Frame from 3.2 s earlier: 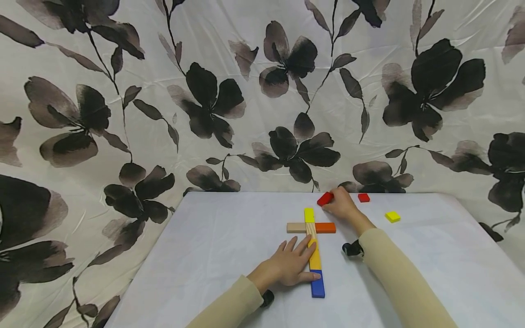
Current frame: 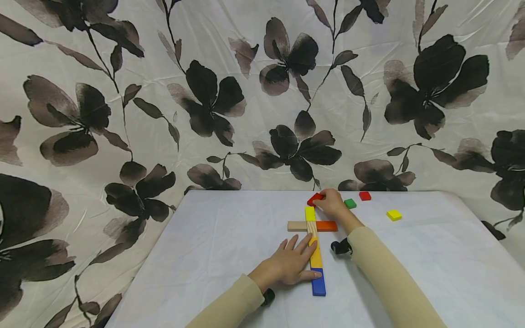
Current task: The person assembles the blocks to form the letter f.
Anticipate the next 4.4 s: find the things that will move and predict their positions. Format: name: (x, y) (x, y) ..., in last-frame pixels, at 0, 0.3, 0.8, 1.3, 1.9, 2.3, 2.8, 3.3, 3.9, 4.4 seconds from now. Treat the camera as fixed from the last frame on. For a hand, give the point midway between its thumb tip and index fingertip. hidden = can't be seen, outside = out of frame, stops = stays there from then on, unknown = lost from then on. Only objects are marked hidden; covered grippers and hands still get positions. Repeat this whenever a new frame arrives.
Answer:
right hand: (308, 197) (308, 198) (308, 198) (308, 198) (308, 198) (309, 198) (312, 204) (322, 208) (339, 206) (341, 204)

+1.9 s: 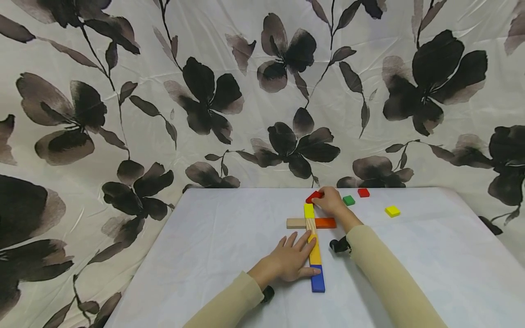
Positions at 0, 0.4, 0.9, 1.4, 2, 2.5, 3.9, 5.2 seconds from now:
green square block: (349, 200) (349, 200) (349, 200) (349, 200) (349, 200) (349, 200) (348, 200) (334, 196)
right hand: (307, 195) (308, 196) (311, 201) (321, 205) (337, 203) (340, 201) (339, 200) (325, 195)

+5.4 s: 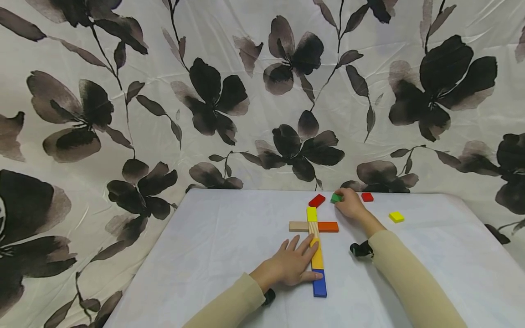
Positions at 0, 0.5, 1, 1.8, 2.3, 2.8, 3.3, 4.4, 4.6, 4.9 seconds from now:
right hand: (327, 197) (323, 196) (322, 195) (324, 195) (323, 194) (323, 194) (323, 194) (335, 208) (340, 207) (351, 203)

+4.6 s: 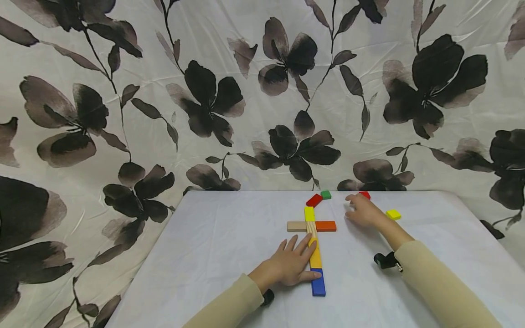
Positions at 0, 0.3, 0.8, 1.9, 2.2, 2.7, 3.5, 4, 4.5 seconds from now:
red square block: (365, 194) (365, 194) (365, 194) (361, 197) (361, 197) (361, 197) (347, 195) (340, 195) (338, 194)
right hand: (337, 206) (348, 202) (358, 196) (355, 197) (353, 197) (353, 197) (338, 196) (331, 195) (330, 194)

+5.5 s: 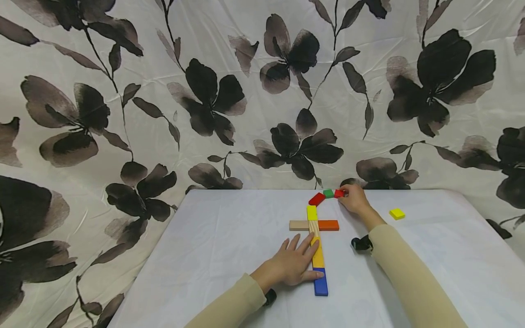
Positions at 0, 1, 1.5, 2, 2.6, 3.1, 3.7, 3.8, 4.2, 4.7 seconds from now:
right hand: (331, 193) (331, 193) (335, 197) (340, 202) (357, 209) (380, 211) (389, 213) stops

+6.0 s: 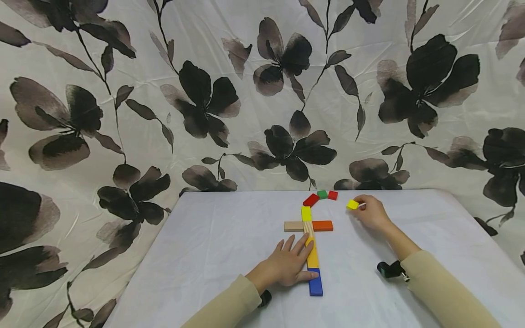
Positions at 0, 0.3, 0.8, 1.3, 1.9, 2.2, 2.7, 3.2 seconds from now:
yellow square block: (353, 205) (349, 204) (346, 201) (344, 198) (343, 198) (342, 198) (343, 198) hidden
right hand: (344, 205) (341, 203) (337, 201) stops

